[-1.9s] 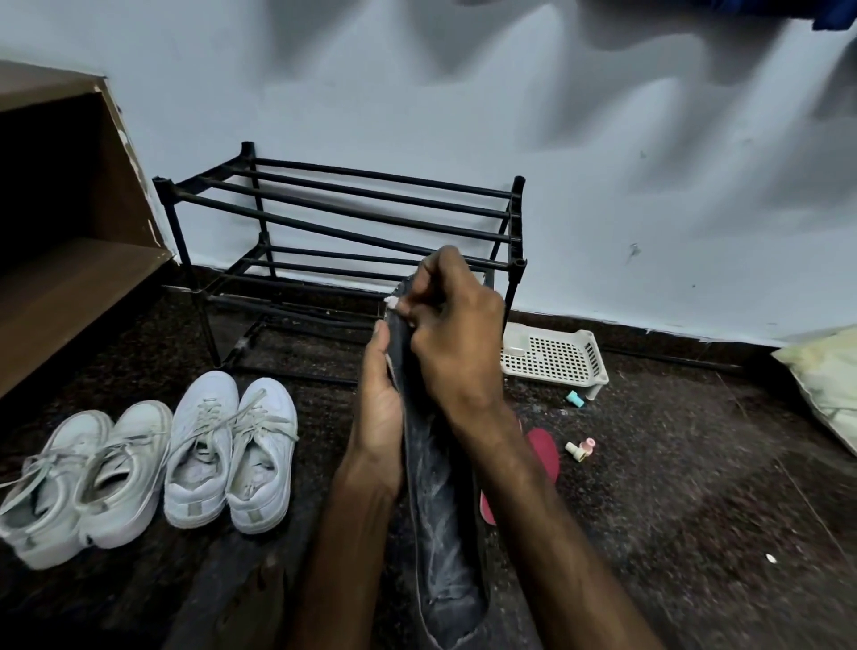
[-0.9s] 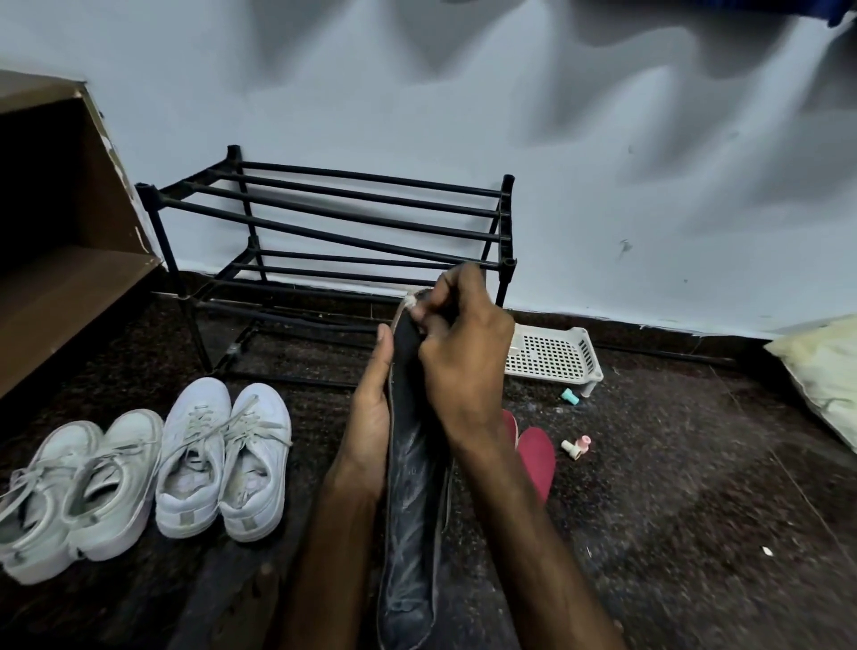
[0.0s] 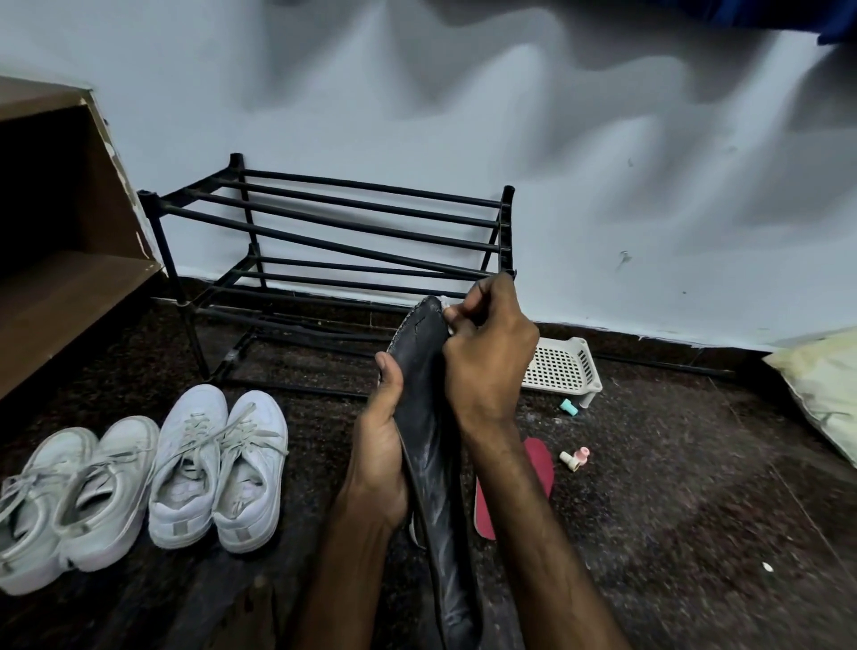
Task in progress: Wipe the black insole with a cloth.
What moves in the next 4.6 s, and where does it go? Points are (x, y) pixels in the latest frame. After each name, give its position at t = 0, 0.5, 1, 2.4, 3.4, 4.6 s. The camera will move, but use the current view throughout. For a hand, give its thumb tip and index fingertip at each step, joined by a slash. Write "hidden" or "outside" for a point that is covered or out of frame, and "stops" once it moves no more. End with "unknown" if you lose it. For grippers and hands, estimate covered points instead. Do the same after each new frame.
black insole: (433, 462) (433, 467) (425, 463) (400, 459) (420, 472) (423, 466)
small white cloth: (446, 308) (426, 291) (433, 299) (380, 408) (408, 422) (413, 371)
left hand: (388, 354)/(449, 351) (408, 358)/(465, 347) (391, 346)/(446, 328) (344, 345)/(427, 350) (360, 346)/(454, 355) (377, 343)/(463, 360)
right hand: (466, 318)/(470, 306) (457, 300)/(455, 281) (453, 317)/(453, 297) (394, 412)/(390, 407) (395, 425)/(409, 423) (413, 376)/(414, 371)

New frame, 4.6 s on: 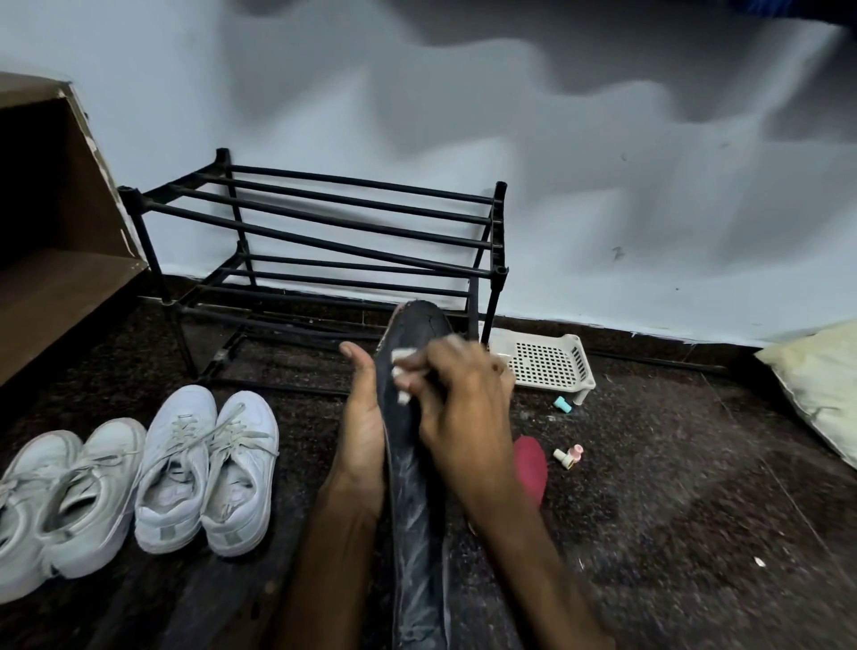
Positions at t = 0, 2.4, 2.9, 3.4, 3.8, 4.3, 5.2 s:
black insole: (412, 469) hidden hidden (433, 465) (422, 474) (407, 445) (406, 406)
small white cloth: (402, 371) (418, 387) (425, 371) (431, 356) (410, 405) (447, 448) (428, 419)
right hand: (402, 377)/(402, 371) (415, 390)/(412, 386) unknown

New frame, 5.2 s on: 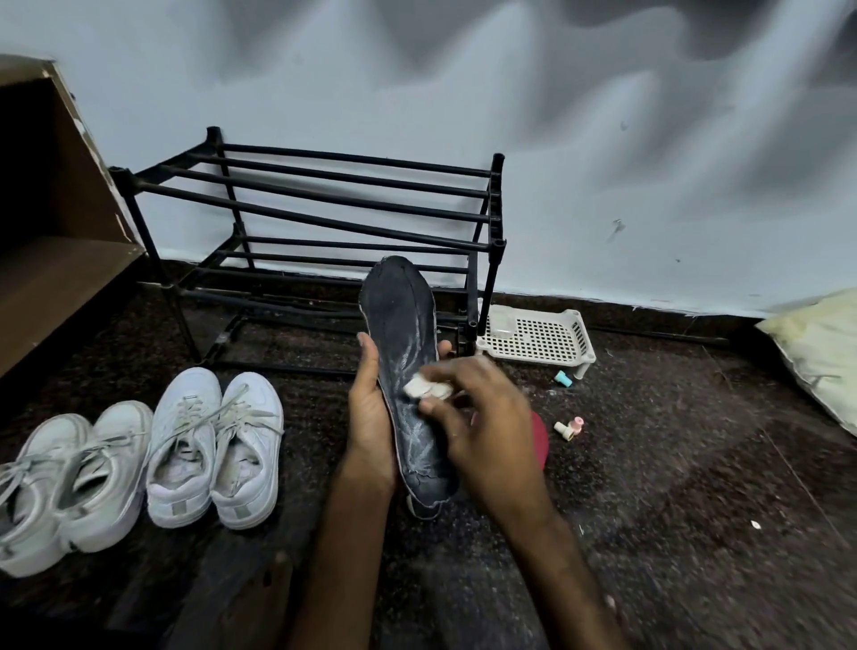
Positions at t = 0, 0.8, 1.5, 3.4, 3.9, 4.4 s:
black insole: (406, 378) (373, 364) (383, 364) (377, 339) (337, 325) (298, 311)
small white cloth: (427, 389) (378, 396) (388, 343) (339, 306) (317, 320) (309, 443)
left hand: (371, 334)/(450, 351) (328, 317)/(417, 321) (332, 315)/(422, 316) (359, 311)/(415, 301) unknown
right hand: (425, 401)/(419, 369) (367, 397)/(371, 385) (380, 335)/(391, 337) (334, 300)/(339, 299) (312, 316)/(314, 314) (307, 430)/(304, 431)

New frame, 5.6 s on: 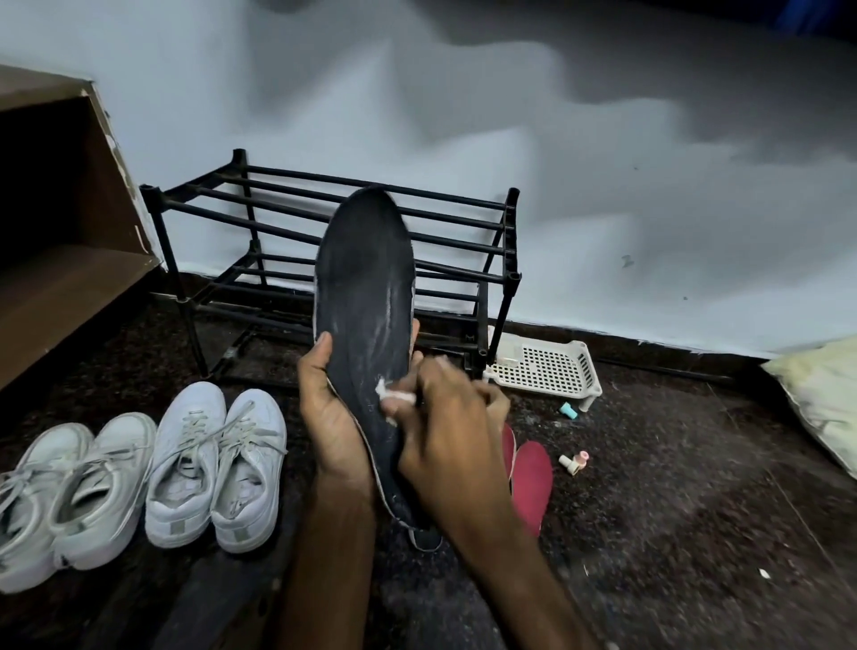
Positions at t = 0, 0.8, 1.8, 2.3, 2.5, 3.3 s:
black insole: (372, 351) (405, 378) (420, 389) (406, 402) (376, 380) (373, 360)
small white cloth: (391, 394) (411, 306) (473, 322) (469, 409) (446, 452) (430, 409)
left hand: (335, 332)/(402, 317) (402, 352)/(453, 336) (384, 332)/(462, 342) (367, 354)/(443, 360) (337, 345)/(401, 333) (363, 343)/(412, 342)
right hand: (394, 400)/(396, 395) (410, 308)/(414, 302) (467, 312)/(471, 320) (463, 408)/(470, 392) (437, 444)/(437, 444) (431, 431)/(432, 400)

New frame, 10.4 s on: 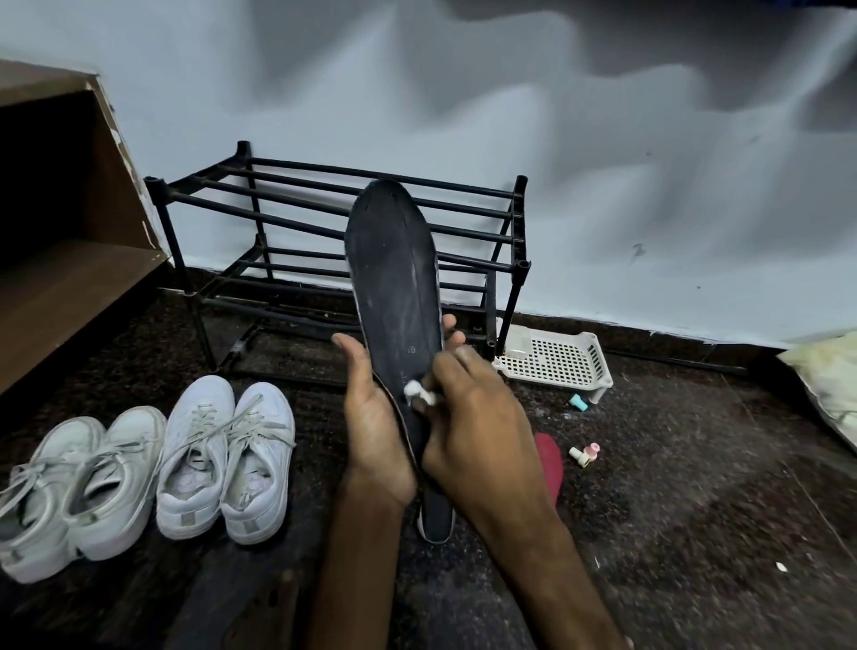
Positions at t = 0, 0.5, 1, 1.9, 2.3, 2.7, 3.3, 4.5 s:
black insole: hidden hidden (448, 363) (468, 377) (466, 380) (455, 376) (450, 371) (435, 421)
small white cloth: (419, 393) (403, 421) (437, 374) (466, 345) (458, 352) (454, 396) (451, 348) (525, 409)
right hand: (423, 394)/(423, 381) (410, 427)/(409, 425) (449, 382)/(437, 372) (482, 366)/(470, 346) (477, 355)/(461, 346) (453, 401)/(461, 401) (461, 357)/(462, 355) (512, 404)/(503, 397)

